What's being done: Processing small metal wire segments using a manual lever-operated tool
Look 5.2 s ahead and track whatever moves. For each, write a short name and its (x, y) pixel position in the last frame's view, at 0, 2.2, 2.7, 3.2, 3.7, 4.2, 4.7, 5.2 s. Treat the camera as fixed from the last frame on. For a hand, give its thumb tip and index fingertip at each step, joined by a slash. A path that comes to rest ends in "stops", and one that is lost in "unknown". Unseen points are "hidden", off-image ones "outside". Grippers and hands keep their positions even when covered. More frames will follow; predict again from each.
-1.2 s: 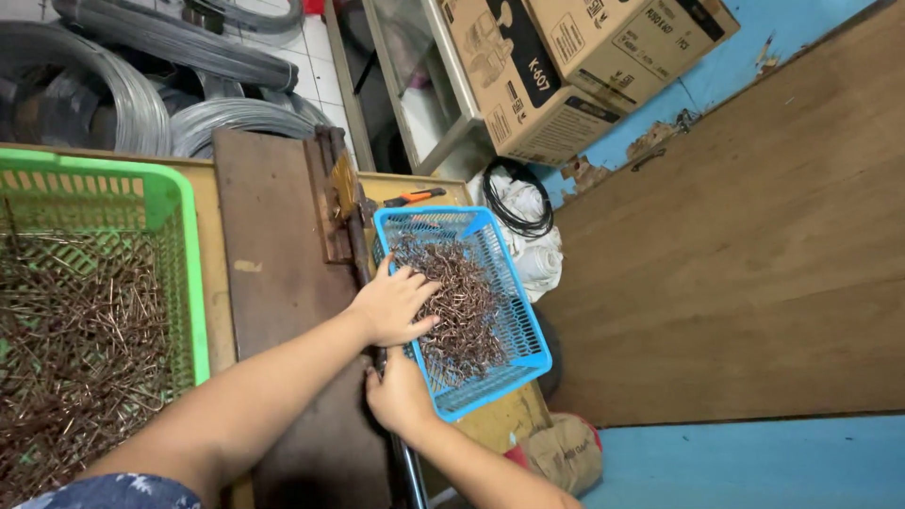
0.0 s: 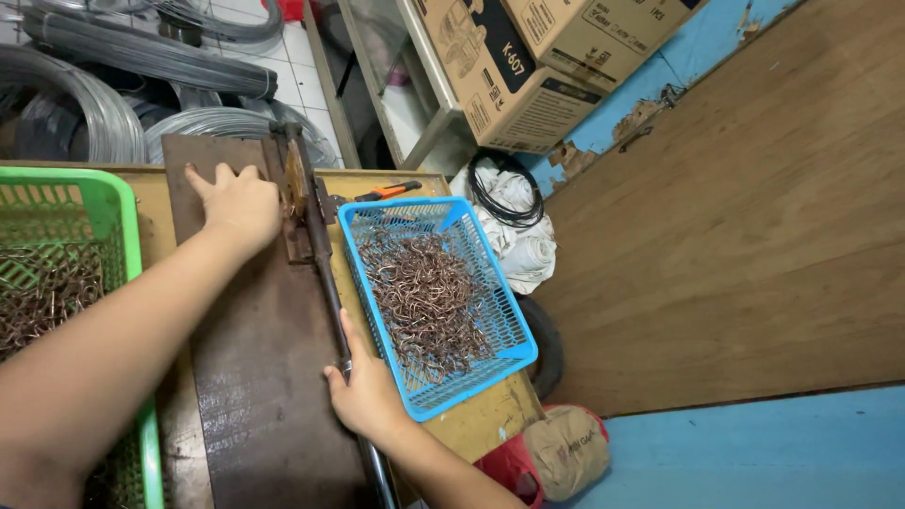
left hand: (277, 214)/(271, 214) (64, 351)/(90, 334) (120, 389)/(53, 352) (11, 400)/(44, 404) (7, 404)/(28, 394) (4, 372)/(51, 341) (49, 324)/(23, 341) (59, 317)/(63, 305)
right hand: (328, 372)/(346, 309) (332, 366)/(349, 302) (337, 359)/(352, 302) (338, 354)/(352, 299) stops

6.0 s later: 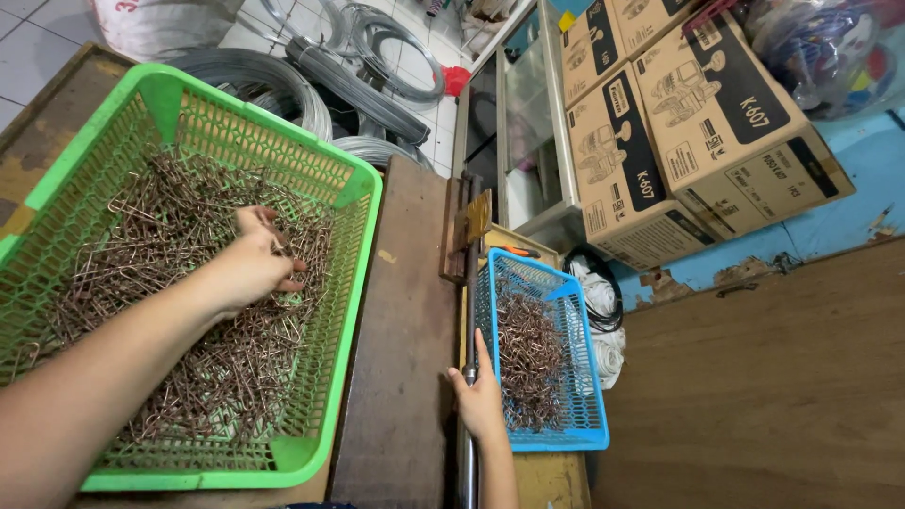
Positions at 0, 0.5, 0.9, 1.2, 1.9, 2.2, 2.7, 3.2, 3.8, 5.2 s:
long metal lever handle: (471, 332) (471, 333) (470, 332) (471, 332) (472, 333) (472, 333) (471, 337) (480, 332) (520, 308) (477, 339)
bent copper wire piece: hidden hidden hidden hidden hidden hidden (358, 272) (422, 252) (451, 243) (487, 239)
left hand: (286, 272)/(277, 221) (296, 275)/(308, 252) (285, 263)/(300, 253) (306, 268)/(316, 252) (300, 282)/(308, 235) (309, 275)/(308, 265) (325, 300)/(327, 288) (398, 260)/(400, 252) (431, 243)/(432, 243) (502, 283)/(517, 263)
right hand: (452, 368)/(478, 328) (452, 369)/(478, 329) (451, 369)/(477, 329) (452, 369)/(477, 329) (454, 372)/(479, 329) (455, 373)/(478, 332) (455, 375)/(481, 334) (465, 380)/(490, 330) (511, 348)/(524, 300) (468, 374)/(487, 342)

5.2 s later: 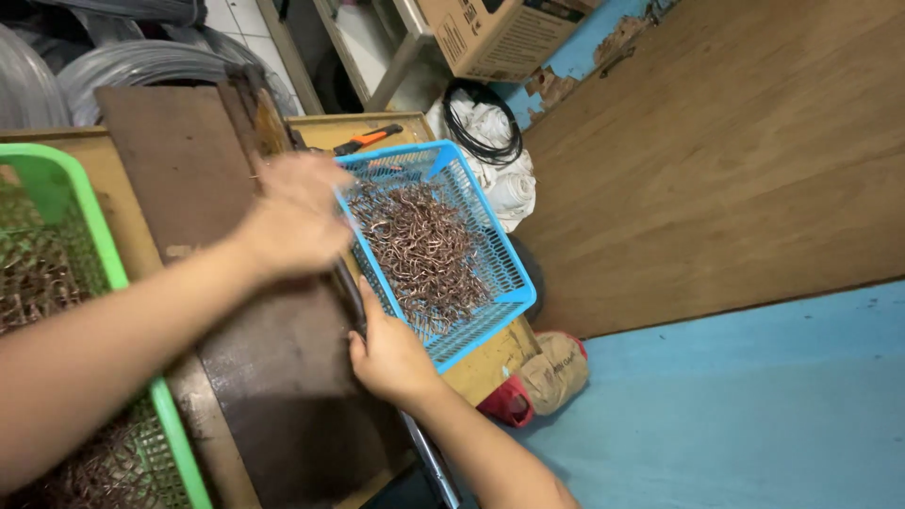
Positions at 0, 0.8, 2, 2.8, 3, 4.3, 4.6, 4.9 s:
long metal lever handle: (348, 290) (346, 282) (346, 283) (342, 287) (341, 286) (343, 289) (344, 286) (368, 241)
bent copper wire piece: (260, 175) (260, 175) (260, 175) (280, 184) (286, 187) (274, 176) (273, 177) (271, 185)
left hand: (344, 210)/(348, 178) (434, 288)/(428, 247) (424, 295)/(421, 255) (281, 209)/(290, 209) (286, 196)/(265, 185) (265, 176)/(262, 178) (260, 177)/(262, 179) (266, 184)/(265, 177)
right hand: (354, 337)/(364, 284) (350, 337)/(374, 337) (353, 329)/(366, 343) (349, 341)/(361, 287) (348, 340)/(357, 290) (348, 342)/(357, 294) (350, 347)/(360, 283) (381, 318)/(377, 243)

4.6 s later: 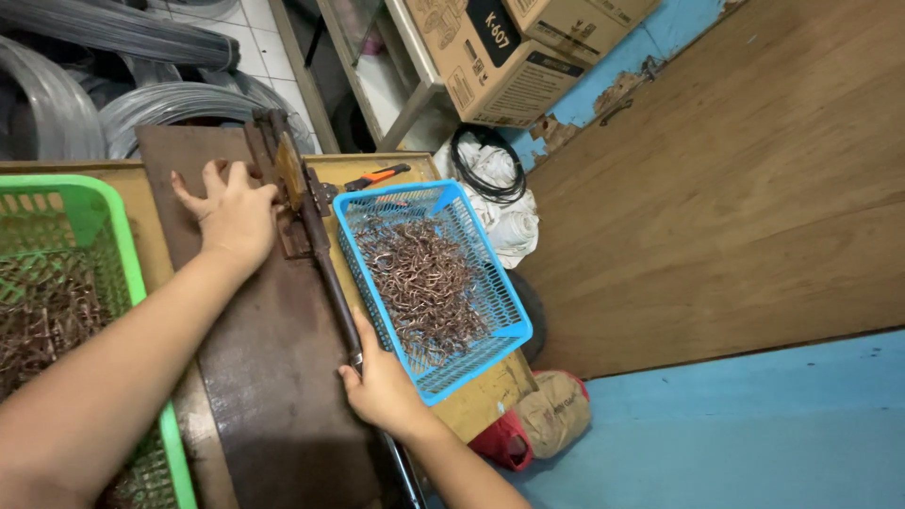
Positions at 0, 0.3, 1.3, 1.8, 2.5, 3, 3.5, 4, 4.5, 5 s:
long metal lever handle: (341, 311) (364, 267) (342, 313) (345, 316) (342, 312) (342, 306) stops
bent copper wire piece: (281, 206) (284, 213) (264, 265) hidden hidden hidden hidden hidden hidden hidden
bent copper wire piece: hidden hidden hidden hidden hidden hidden hidden (112, 432) (93, 433) (74, 433)
left hand: (271, 207)/(273, 208) (276, 213)/(276, 207) (247, 260)/(238, 257) (257, 194)/(271, 131) (153, 475)/(70, 380) (51, 465)/(82, 414) (66, 457)/(103, 446) (106, 432)/(121, 429) (26, 469)/(69, 414) (83, 448)/(89, 417)
right hand: (343, 370)/(356, 309) (372, 341)/(372, 270) (341, 363)/(353, 306) (345, 363)/(355, 307) (334, 362)/(351, 301) (341, 354)/(349, 298) stops

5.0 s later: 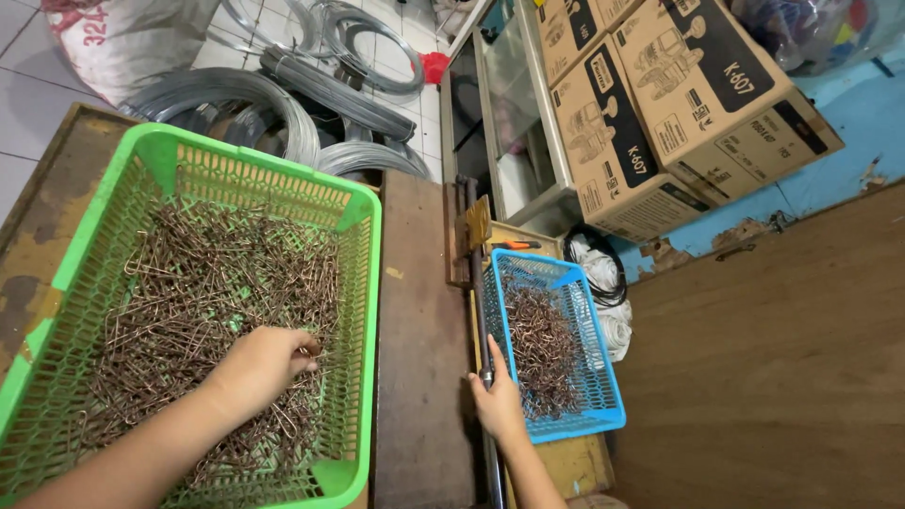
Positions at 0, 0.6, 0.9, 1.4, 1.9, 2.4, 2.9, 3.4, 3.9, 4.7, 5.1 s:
long metal lever handle: (482, 336) (483, 336) (484, 342) (510, 328) (517, 320) (519, 317) (498, 333) (495, 335) (489, 337) (486, 334) (480, 335)
bent copper wire piece: (320, 355) (332, 329) (383, 292) (422, 252) (435, 244) (450, 244) (453, 244) (454, 245) (463, 247) stops
left hand: (315, 369)/(319, 351) (307, 343)/(311, 329) (361, 302)/(362, 290) (414, 253)/(417, 249) (422, 246)/(419, 240) (440, 244)/(442, 239) (449, 246)/(450, 237) (451, 246)/(449, 239) (520, 293)/(515, 258) (551, 353)/(547, 320) (547, 358)/(548, 325)
right hand: (472, 375)/(490, 335) (473, 375)/(491, 334) (471, 375)/(494, 332) (495, 369)/(511, 320) (507, 359)/(520, 312) (508, 356)/(521, 309) (487, 367)/(503, 321) (484, 368)/(499, 324) (479, 371)/(494, 342) (477, 377)/(487, 372) (477, 375)/(483, 385)

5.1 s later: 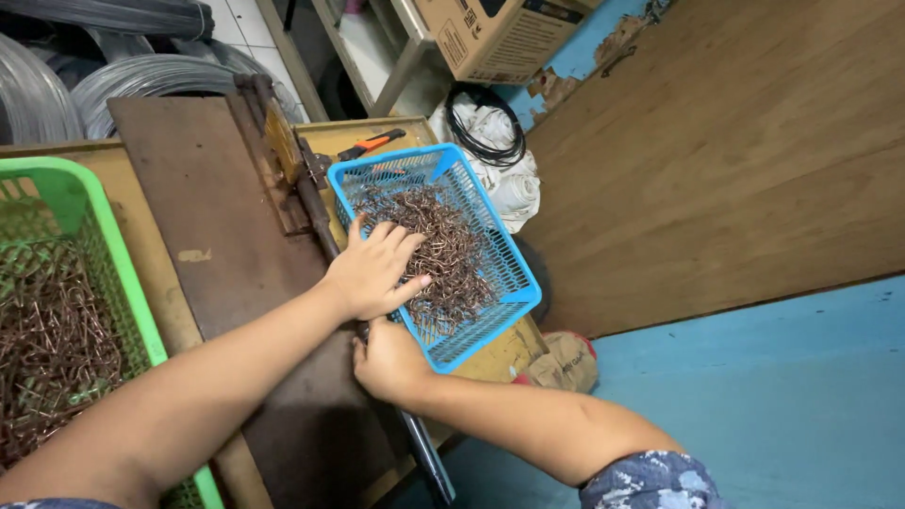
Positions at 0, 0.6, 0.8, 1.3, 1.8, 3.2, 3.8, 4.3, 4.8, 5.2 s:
long metal lever handle: (344, 287) (345, 285) (345, 287) (345, 289) (352, 301) (369, 262) (350, 295) (351, 294) (346, 296) (354, 285)
left hand: (432, 283)/(424, 240) (425, 287)/(423, 243) (424, 288)/(422, 245) (422, 288)/(419, 245) (310, 204)/(287, 183) (276, 206)/(269, 201) (160, 321)/(164, 333) (178, 369)/(175, 283) unknown
right hand: (357, 335)/(373, 339) (358, 340)/(370, 347) (357, 342)/(371, 347) (356, 339)/(370, 346) (350, 342)/(366, 295) (370, 319)/(378, 248) (349, 350)/(361, 289) (350, 347)/(361, 289) (346, 351)/(358, 290) (353, 326)/(366, 299)

